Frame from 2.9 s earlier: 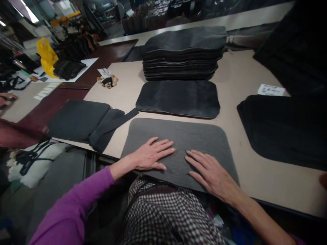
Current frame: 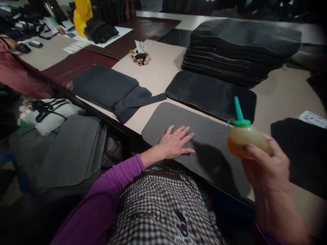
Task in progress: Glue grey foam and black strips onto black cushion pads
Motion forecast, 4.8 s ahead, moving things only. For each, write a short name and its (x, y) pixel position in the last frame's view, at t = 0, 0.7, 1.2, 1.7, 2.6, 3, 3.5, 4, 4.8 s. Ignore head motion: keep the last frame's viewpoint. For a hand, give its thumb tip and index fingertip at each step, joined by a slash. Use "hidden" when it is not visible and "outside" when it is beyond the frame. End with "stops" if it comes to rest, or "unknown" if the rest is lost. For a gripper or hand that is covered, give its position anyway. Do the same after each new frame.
amber glue bottle with green nozzle: (246, 142) (219, 135) (237, 133) (188, 111) (182, 107) (190, 109) (216, 121) (244, 132) (287, 156)
left hand: (196, 151)/(194, 132) (164, 143)/(162, 127) (184, 137)/(185, 122) (188, 136)/(190, 122) (188, 136)/(188, 122) (189, 136)/(191, 121) (187, 135)/(191, 121) (186, 134)/(190, 121) (185, 133)/(190, 121)
right hand: (243, 146)/(249, 134) (222, 137)/(220, 130) (240, 134)/(246, 126) (186, 111)/(194, 101) (178, 108)/(183, 97) (186, 109)/(193, 99) (215, 121)/(226, 111) (248, 133)/(265, 126) (292, 154)/(323, 153)

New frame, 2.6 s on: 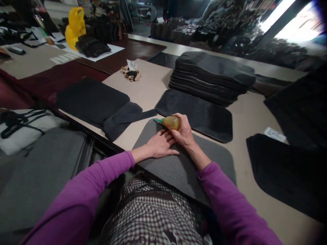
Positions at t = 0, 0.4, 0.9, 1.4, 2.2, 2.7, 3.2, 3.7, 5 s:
amber glue bottle with green nozzle: (171, 123) (179, 126) (207, 138) (236, 151) (275, 174) (295, 202) (186, 170) (160, 154) (258, 225)
left hand: (179, 154)/(178, 139) (179, 154)/(180, 138) (178, 153)/(180, 138) (177, 151)/(179, 138) (175, 151)/(179, 138) (176, 151)/(179, 138) (157, 137)/(161, 132) (155, 140)/(157, 134) (155, 144)/(156, 133)
right hand: (168, 126)/(172, 116) (175, 128)/(181, 118) (202, 140)/(210, 131) (231, 152)/(242, 145) (267, 171)/(288, 169) (290, 198)/(309, 198) (186, 174)/(190, 160) (151, 157)/(161, 147) (250, 233)/(256, 208)

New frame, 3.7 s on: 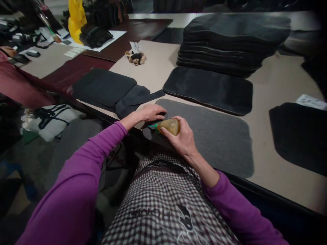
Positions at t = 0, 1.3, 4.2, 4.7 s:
amber glue bottle with green nozzle: (169, 127) (258, 178) outside outside
black strip: (145, 99) (145, 99) (161, 95) (249, 159)
left hand: (164, 117)/(166, 113) (165, 121)/(165, 112) (170, 91)/(162, 82) (220, 161)/(216, 148)
right hand: (161, 129)/(170, 120) (262, 186)/(271, 167) (248, 165)/(225, 155) (254, 152)/(235, 145)

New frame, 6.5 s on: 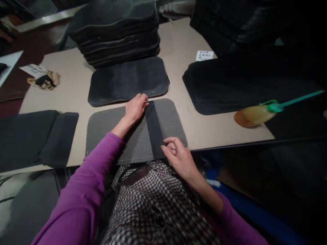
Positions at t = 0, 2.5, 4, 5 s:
black strip: hidden (17, 140) (106, 147) (109, 136)
left hand: (147, 104)/(147, 101) (30, 157)/(30, 145) (94, 124)/(98, 128) (109, 111)/(109, 109)
right hand: (163, 146)/(164, 143) (122, 155)/(115, 152) (112, 154)/(115, 141) (106, 155)/(108, 155)

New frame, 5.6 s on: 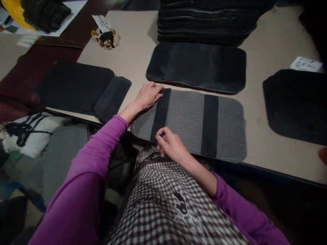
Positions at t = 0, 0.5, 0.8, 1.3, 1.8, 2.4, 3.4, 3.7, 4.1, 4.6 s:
black printed fabric sheet: (299, 105) (299, 105) (299, 105) (299, 105) (299, 105) outside (245, 104) (237, 94) (192, 100) (183, 118)
left hand: (161, 95)/(162, 90) (162, 95)/(163, 90) (163, 96)/(164, 92) (163, 94)/(162, 93) (164, 85)/(158, 79) (245, 97)/(238, 91) (280, 85)/(258, 88) (259, 68)/(244, 59) (144, 93)/(133, 58) (149, 116)/(146, 107)
right hand: (156, 136)/(157, 136) (156, 138)/(156, 137) (159, 156)/(154, 144) (151, 155)/(155, 144) (239, 130)/(233, 119) (318, 110)/(302, 110) outside outside outside (242, 128)/(243, 119)

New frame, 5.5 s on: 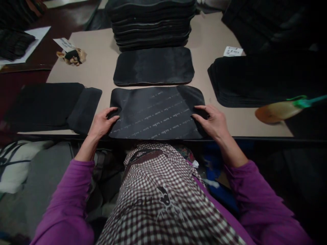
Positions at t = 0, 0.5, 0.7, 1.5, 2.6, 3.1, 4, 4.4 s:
left hand: (119, 116)/(117, 109) (119, 117)/(117, 109) (118, 117)/(117, 109) (116, 118)/(117, 111) (127, 114)/(123, 103) (149, 118)/(147, 103) (137, 114)/(132, 101) (136, 114)/(132, 101)
right hand: (194, 114)/(194, 107) (193, 115)/(193, 109) (193, 115)/(193, 109) (190, 117)/(193, 110) (190, 119)/(186, 113) (194, 122)/(186, 111) (209, 114)/(206, 109) (175, 121)/(182, 106)

